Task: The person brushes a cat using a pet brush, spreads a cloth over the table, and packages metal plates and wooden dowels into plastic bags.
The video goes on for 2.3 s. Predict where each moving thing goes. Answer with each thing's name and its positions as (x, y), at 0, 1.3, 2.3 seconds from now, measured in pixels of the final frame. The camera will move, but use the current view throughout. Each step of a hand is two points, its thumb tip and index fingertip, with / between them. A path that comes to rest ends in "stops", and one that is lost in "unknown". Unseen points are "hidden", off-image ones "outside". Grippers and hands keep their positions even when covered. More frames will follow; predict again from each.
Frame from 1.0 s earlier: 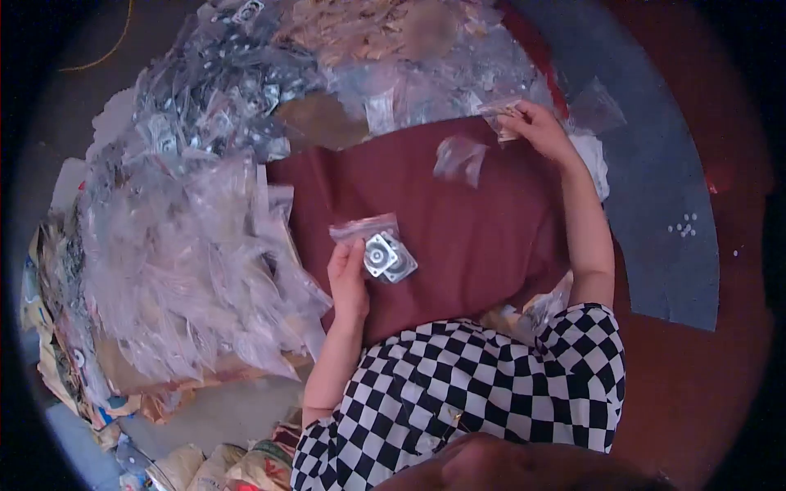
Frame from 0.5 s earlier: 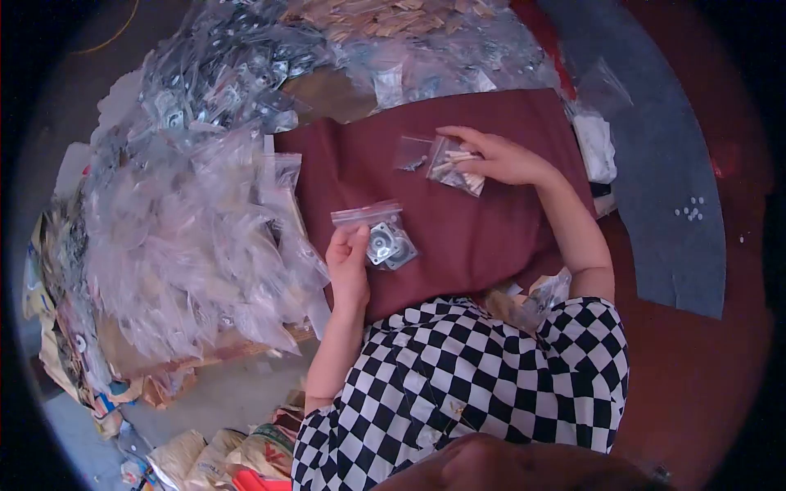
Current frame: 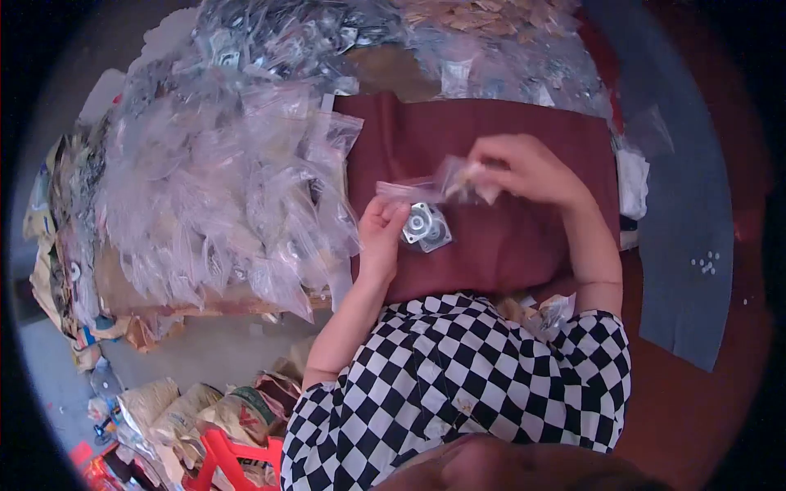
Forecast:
clear bag of metal plates: (419, 221) (424, 221) (460, 204)
clear bag of wooden dowels: (474, 183) (442, 257) (484, 210)
small clear bag of screws: (452, 176) (492, 172) (492, 172)
left hand: (407, 207)/(403, 195) (409, 207)/(428, 190) (302, 233)/(305, 226)
right hand: (480, 182)/(476, 164) (443, 249)/(445, 238) (478, 204)/(473, 187)

